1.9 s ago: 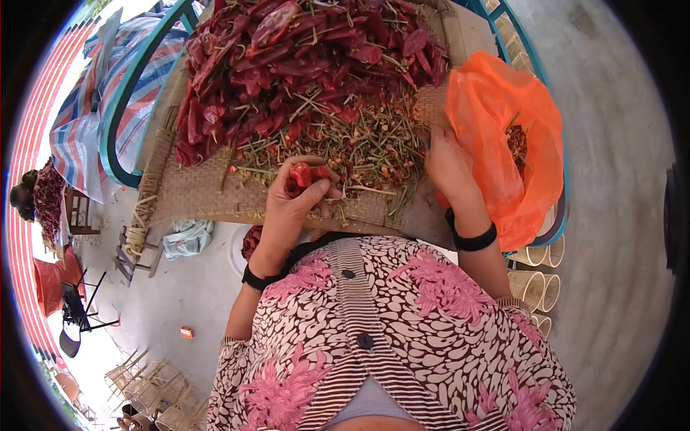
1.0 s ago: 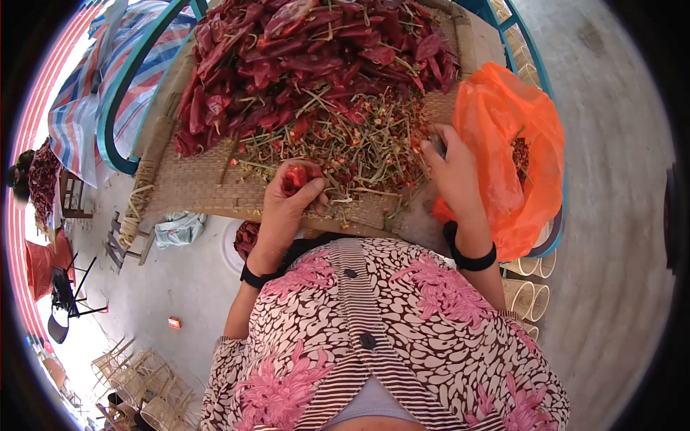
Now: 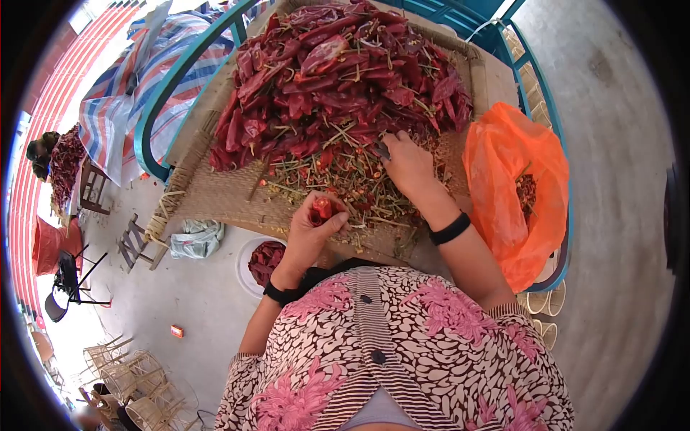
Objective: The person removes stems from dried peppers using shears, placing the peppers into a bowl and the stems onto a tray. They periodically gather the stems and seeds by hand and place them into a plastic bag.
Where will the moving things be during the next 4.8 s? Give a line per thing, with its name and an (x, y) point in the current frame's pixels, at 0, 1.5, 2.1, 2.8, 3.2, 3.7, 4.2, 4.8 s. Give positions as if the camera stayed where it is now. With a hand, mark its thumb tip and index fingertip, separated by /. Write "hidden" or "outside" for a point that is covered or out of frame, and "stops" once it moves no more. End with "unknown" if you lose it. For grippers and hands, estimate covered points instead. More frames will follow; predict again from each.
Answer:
blue-handled shears: (383, 152) (406, 186) (405, 187) (404, 195) (518, 197) (500, 217) (325, 171) (361, 148)
bunch of dried red peppers: (322, 210) (340, 169) (347, 196) (347, 207) (307, 219) (295, 188) (284, 157) (315, 162)
left hand: (344, 214)/(340, 207) (347, 169)/(338, 147) (352, 179)/(346, 181) (365, 206)/(358, 202) (333, 226)/(326, 212) (235, 158)/(232, 138) (285, 166)/(276, 151) (329, 172)/(323, 142)
right hand: (388, 159)/(390, 144) (376, 182)/(376, 172) (377, 179)/(379, 174) (386, 178)/(382, 182) (517, 166)/(512, 167) (479, 201)/(487, 190) (310, 171)/(310, 152) (331, 140)/(330, 136)

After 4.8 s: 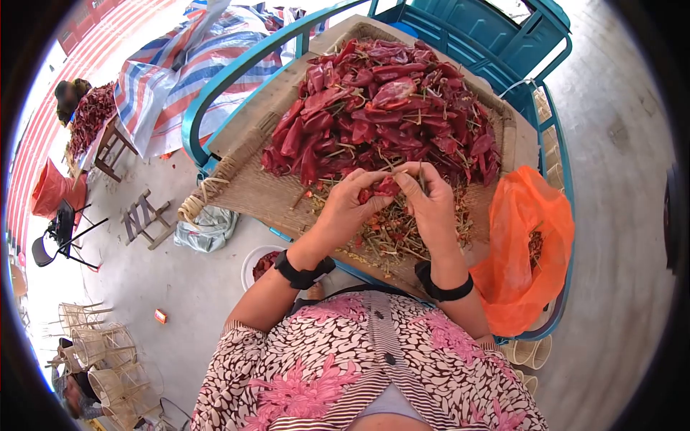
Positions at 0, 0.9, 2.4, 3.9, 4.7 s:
blue-handled shears: (424, 189) (409, 232) (364, 151) (401, 223) (384, 225)
bunch of dried red peppers: (379, 191) (391, 240) hidden hidden hidden
left hand: (388, 202)/(388, 174) (392, 240)/(401, 229) (305, 277)/(313, 263) (364, 221)/(366, 224) (376, 212)/(374, 218)
right hand: (402, 176)/(399, 172) (402, 193)/(399, 202) (367, 155)/(361, 137) (381, 210)/(377, 212) (379, 211)/(385, 209)

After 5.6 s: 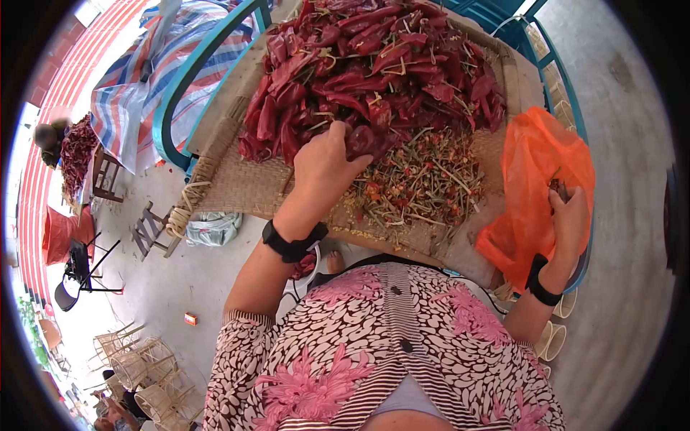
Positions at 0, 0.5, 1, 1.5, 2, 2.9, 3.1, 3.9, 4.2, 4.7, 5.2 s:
blue-handled shears: (562, 194) (447, 183) (399, 195) (389, 208) (396, 167) (410, 195) (424, 178) (408, 186) (413, 184) (405, 205) (588, 204)
bunch of dried red peppers: (361, 140) (369, 152) (358, 183) (352, 195) (320, 171) (367, 175) (364, 180) (374, 187) (363, 197) (357, 198) (341, 183)
left hand: (361, 156)/(345, 133) (361, 159)/(358, 152) (361, 188)/(361, 164) (377, 213)/(362, 165) (336, 174)/(324, 163) (389, 178)/(384, 153) (378, 178)/(375, 157) (381, 192)/(380, 164) (383, 200)/(382, 180) (377, 208)/(375, 192) (372, 188)/(367, 174)
right hand: (556, 192)/(564, 199) (428, 181)/(439, 165) (375, 198)/(379, 174) (370, 210)/(371, 187) (395, 171)/(392, 146) (390, 169)/(385, 168) (404, 162)/(398, 156) (388, 169)/(393, 162) (391, 164)/(394, 172) (393, 174)/(389, 180) (578, 178)/(585, 175)

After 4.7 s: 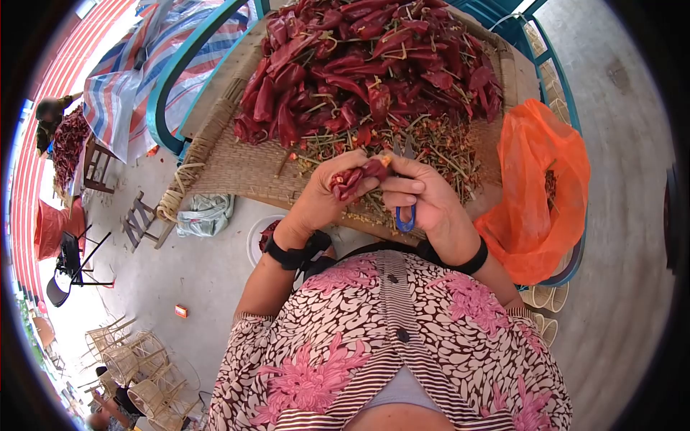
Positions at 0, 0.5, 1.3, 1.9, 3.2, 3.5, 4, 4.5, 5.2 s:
blue-handled shears: (405, 185) (585, 191) (395, 88) (402, 154) (418, 163) (456, 192) (555, 188) (369, 165) (361, 181)
bunch of dried red peppers: (357, 177) (341, 161) (324, 157) (337, 161) (355, 153) (351, 148) (269, 112) (308, 159) (304, 177)
left hand: (376, 188)/(374, 172) (372, 167)/(367, 153) (354, 153)/(348, 147) (360, 171)/(364, 142) (372, 168)/(367, 155) (363, 161)/(347, 150) (273, 120)/(267, 106) (305, 156)/(309, 157) (331, 190)/(320, 156)
right hand: (393, 154)/(389, 160) (576, 165)/(582, 162) (379, 91)/(389, 84) (365, 145)/(368, 138) (390, 149)/(398, 153) (422, 161)/(430, 160) (547, 181)/(551, 176) (357, 164)/(350, 137) (333, 179)/(334, 166)

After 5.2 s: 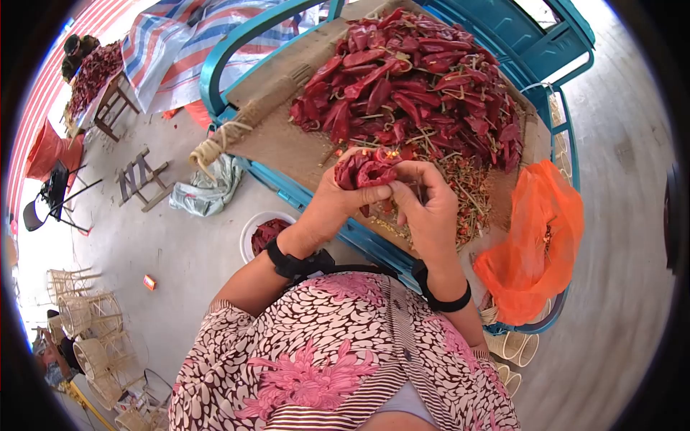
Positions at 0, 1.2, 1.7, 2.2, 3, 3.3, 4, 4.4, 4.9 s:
blue-handled shears: (418, 192) (413, 193) (423, 187) (425, 185) (419, 193) (421, 191) (495, 201) (568, 241) (420, 184)
long dried red pepper: hidden hidden (352, 105) (378, 170) (368, 196) (373, 196) (370, 179) (335, 156) (406, 218)
left hand: (389, 192)/(382, 159) (325, 169)/(335, 148) (355, 108)/(359, 74) (380, 179)/(384, 158) (380, 190)/(383, 182) (385, 193)/(389, 185) (376, 184)/(376, 179) (340, 144)/(342, 135) (414, 207)/(421, 196)
right hand: (393, 183)/(396, 171) (415, 171)/(398, 165) (407, 187)/(400, 177) (394, 178)/(397, 169) (391, 180)/(396, 172) (412, 171)/(404, 172) (471, 175)/(477, 173) (569, 235)/(569, 233) (414, 197)/(432, 173)

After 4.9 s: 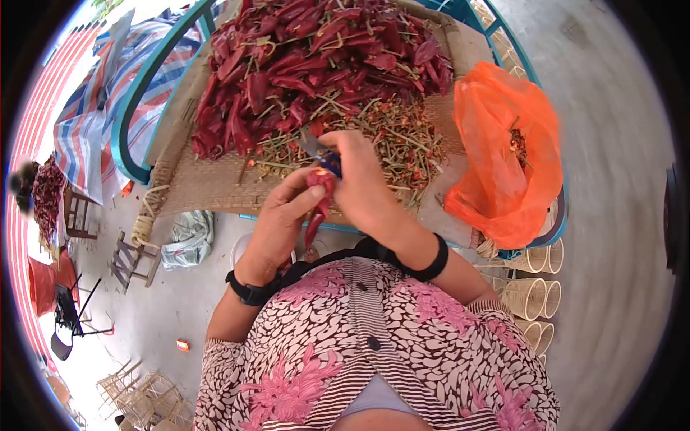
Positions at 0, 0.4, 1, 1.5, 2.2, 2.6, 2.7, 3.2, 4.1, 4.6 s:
blue-handled shears: (323, 156) (297, 144) (258, 161) (259, 165) (262, 160) (265, 162) stops
long dried red pepper: (319, 200) (309, 194) (258, 180) (257, 184) (263, 182) stops
handful of pepper stems and seeds: hidden hidden (392, 147) (387, 136) (478, 90) (562, 118) (547, 134) (520, 135) (515, 132) (515, 132)
left hand: (320, 186)/(327, 170) (299, 176)/(307, 161) (241, 162)/(254, 145) (242, 161)/(254, 147) (250, 161)/(259, 147) (252, 164)/(261, 149) (254, 162)/(263, 149) (255, 164)/(264, 151) stops
right hand: (325, 172)/(329, 140) (323, 174)/(316, 140) (344, 189)/(368, 135) (394, 152)/(377, 120) (489, 99)/(479, 87) (562, 122)/(557, 106) (549, 132)/(545, 118) (528, 154)/(524, 124) (408, 199)/(406, 186) (346, 164)/(362, 115)

